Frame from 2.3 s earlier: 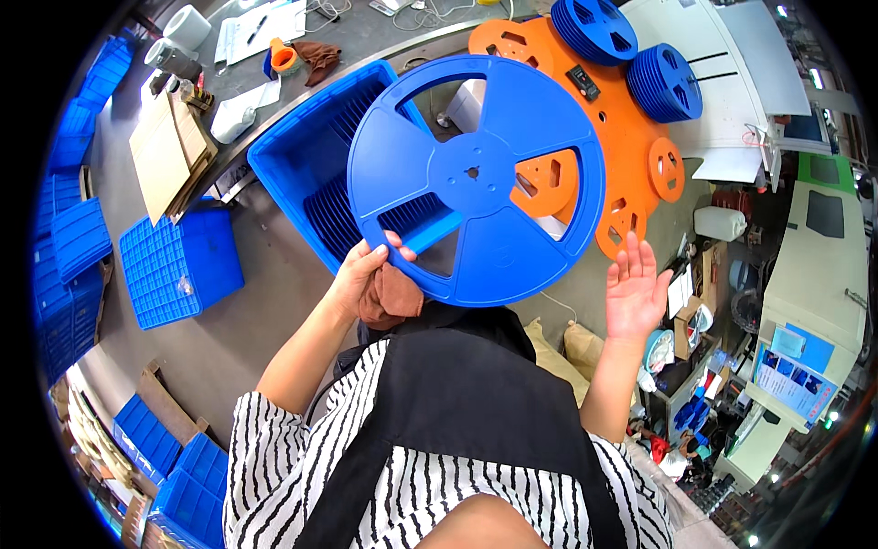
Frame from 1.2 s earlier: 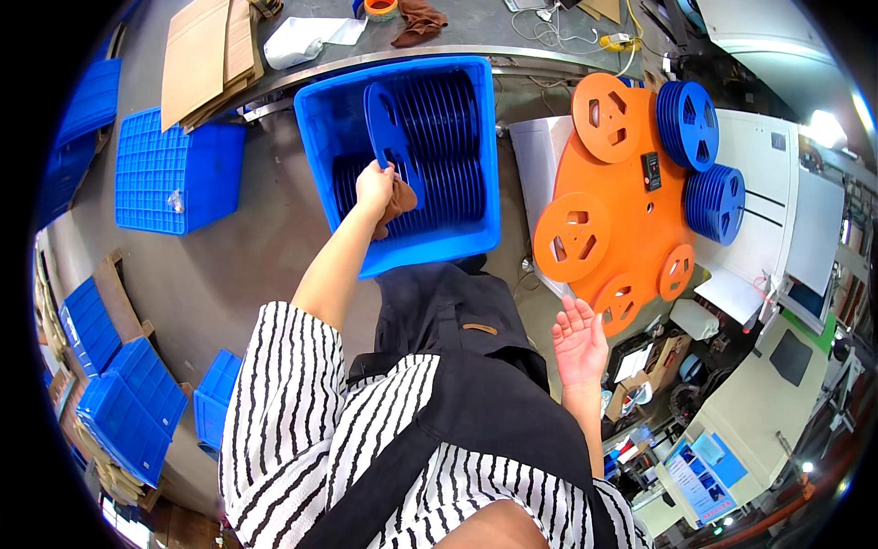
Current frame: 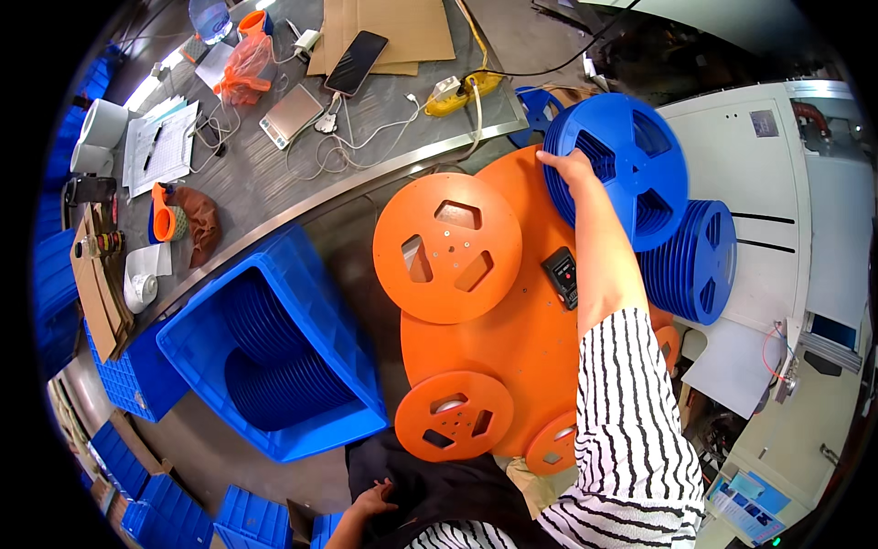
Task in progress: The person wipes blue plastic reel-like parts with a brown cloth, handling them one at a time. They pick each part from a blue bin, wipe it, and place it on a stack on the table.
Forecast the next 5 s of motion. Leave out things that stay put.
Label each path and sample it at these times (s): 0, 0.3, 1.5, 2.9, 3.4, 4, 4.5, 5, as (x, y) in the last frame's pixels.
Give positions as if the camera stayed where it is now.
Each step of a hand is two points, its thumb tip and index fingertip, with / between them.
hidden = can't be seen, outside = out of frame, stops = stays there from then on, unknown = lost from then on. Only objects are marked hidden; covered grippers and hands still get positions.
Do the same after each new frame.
brown cloth: hidden hidden outside outside (252, 540) (260, 439) (276, 450) (233, 541)
stack of blue plastic reels: (617, 172) (599, 181) outside outside outside outside outside outside
blue plastic reel: hidden hidden hidden (224, 531) (212, 490) (217, 394) (233, 393) hidden
left hand: (398, 509)/(388, 487) (389, 500)/(378, 478) outside outside/(237, 548) (225, 525)/(226, 513) (237, 424)/(239, 416) (267, 438)/(247, 410) (263, 545)/outside
right hand: (532, 155)/(563, 148) (533, 209)/(551, 194) outside outside outside outside outside outside

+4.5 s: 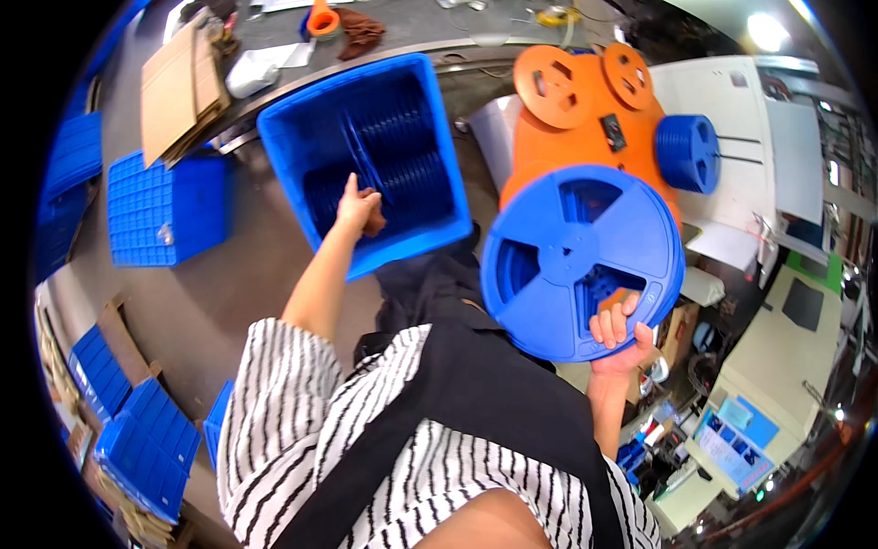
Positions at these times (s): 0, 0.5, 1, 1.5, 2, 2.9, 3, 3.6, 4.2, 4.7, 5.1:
brown cloth: (373, 220) (388, 198) (385, 261) (385, 314) (349, 286) (364, 217) (362, 220) (387, 251) (425, 296) (376, 295) (333, 246)
stack of blue plastic reels: (582, 262) (567, 243) (566, 243) (601, 260) (564, 257) (575, 259) (576, 256) (549, 233) (593, 253) (586, 256) (563, 257)
blue plastic reel: hidden hidden hidden (463, 202) (367, 188) (351, 156) (350, 153) hidden hidden hidden hidden
blue plastic reel: hidden hidden hidden hidden hidden hidden hidden hidden (499, 195) (455, 198) (322, 192)
left hand: (377, 196)/(354, 177) (408, 228)/(432, 210) (426, 266)/(458, 252) (378, 276)/(391, 268) (334, 257)/(339, 248) (362, 199)/(340, 179) (364, 201)/(343, 178) (416, 262)/(449, 251) (418, 269)/(428, 256) (359, 257)/(375, 253) (311, 225)/(317, 225)
right hand: (642, 323)/(629, 309) (670, 333)/(652, 326) (687, 300)/(659, 288) (652, 270)/(620, 257) (633, 270)/(607, 262) (639, 294)/(615, 287) (645, 297)/(621, 290) (671, 305)/(640, 308) (658, 253)/(618, 235) (639, 262)/(611, 248) (633, 267)/(605, 256)

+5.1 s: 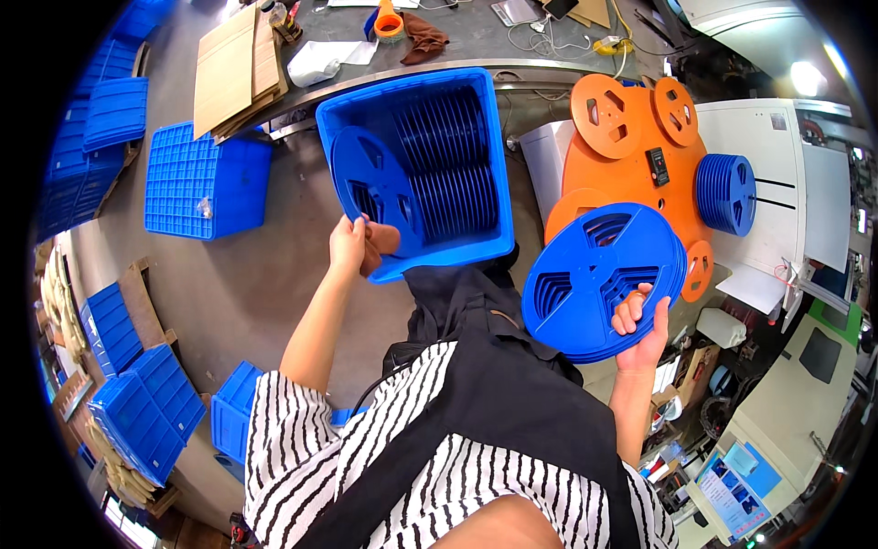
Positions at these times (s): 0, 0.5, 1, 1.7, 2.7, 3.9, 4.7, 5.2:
brown cloth: (379, 244) (401, 205) (423, 215) hidden (422, 310) (401, 207) (381, 225) (444, 198)
stack of blue plastic reels: (604, 281) (605, 284) (616, 254) (600, 252) (634, 274) (606, 267) (624, 246) (606, 229)
blue plastic reel: (375, 189) (388, 158) hidden hidden hidden hidden hidden hidden
blue plastic reel: hidden hidden hidden hidden (515, 211) (384, 154) hidden hidden
left hand: (360, 220)/(366, 221) (388, 182)/(387, 182) (432, 219)/(428, 179) (468, 276)/(508, 271) (424, 267)/(433, 261) (384, 184)/(386, 182) (368, 187)/(383, 201) (463, 241)/(496, 217)
right hand: (668, 297)/(644, 285) (666, 306)/(642, 292) (709, 335)/(683, 317) (711, 324)/(686, 314) (659, 273)/(640, 270) (661, 287)/(631, 278) (696, 303)/(667, 288) (703, 307)/(677, 304)

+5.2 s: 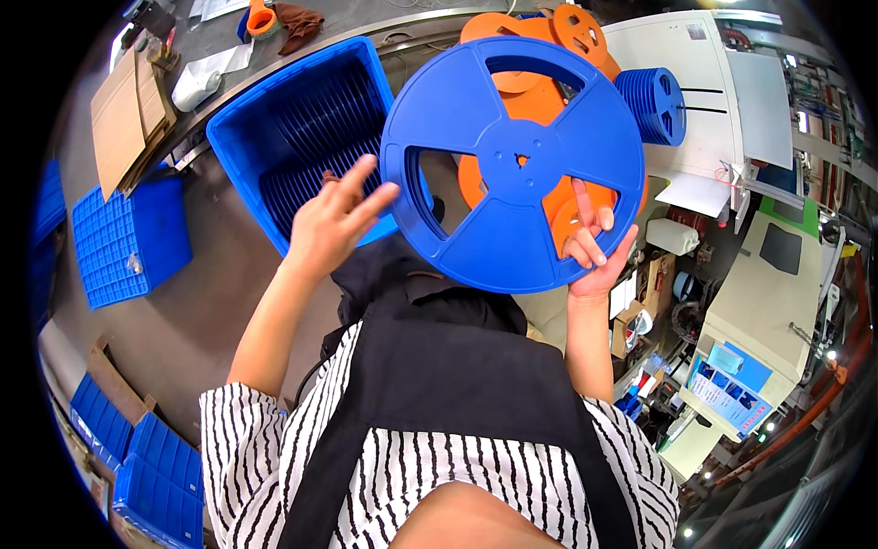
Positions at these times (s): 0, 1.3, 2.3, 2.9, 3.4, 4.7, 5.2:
brown cloth: (331, 180) (336, 281) (293, 212) (312, 222) hidden (349, 275) (288, 252)
blue plastic reel: hidden (394, 166) (272, 167) hidden hidden hidden hidden
blue plastic reel: hidden (553, 198) (537, 216) (531, 184) (514, 180) (428, 170) (270, 198)
left hand: (364, 217)/(386, 183) (315, 241)/(328, 232) (269, 192)/(271, 195) (317, 192)/(288, 166) (343, 202)/(346, 166) (335, 237)/(350, 230) (268, 229)/(273, 227)
right hand: (641, 225)/(610, 227) (638, 222)/(600, 202) (619, 228)/(584, 217) (637, 244)/(609, 235) (634, 239)/(607, 245) (583, 219)/(559, 211) (540, 243)/(524, 244)

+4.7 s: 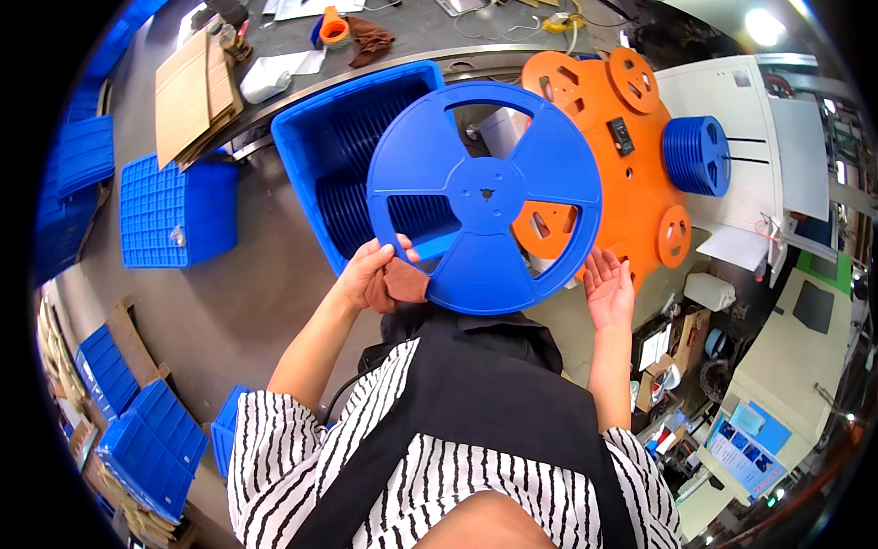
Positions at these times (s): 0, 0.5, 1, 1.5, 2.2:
brown cloth: (397, 284) (337, 255) (352, 213) (373, 280) hidden
blue plastic reel: (486, 196) (328, 201) (339, 167) hidden hidden
left hand: (390, 246)/(405, 242) (321, 229)/(326, 229) (339, 190)/(340, 190) (383, 259)/(378, 264) (424, 264)/(430, 261)
right hand: (625, 261)/(604, 252) (582, 282)/(566, 282) (577, 287)/(563, 286) (573, 288)/(562, 287) (637, 233)/(633, 235)

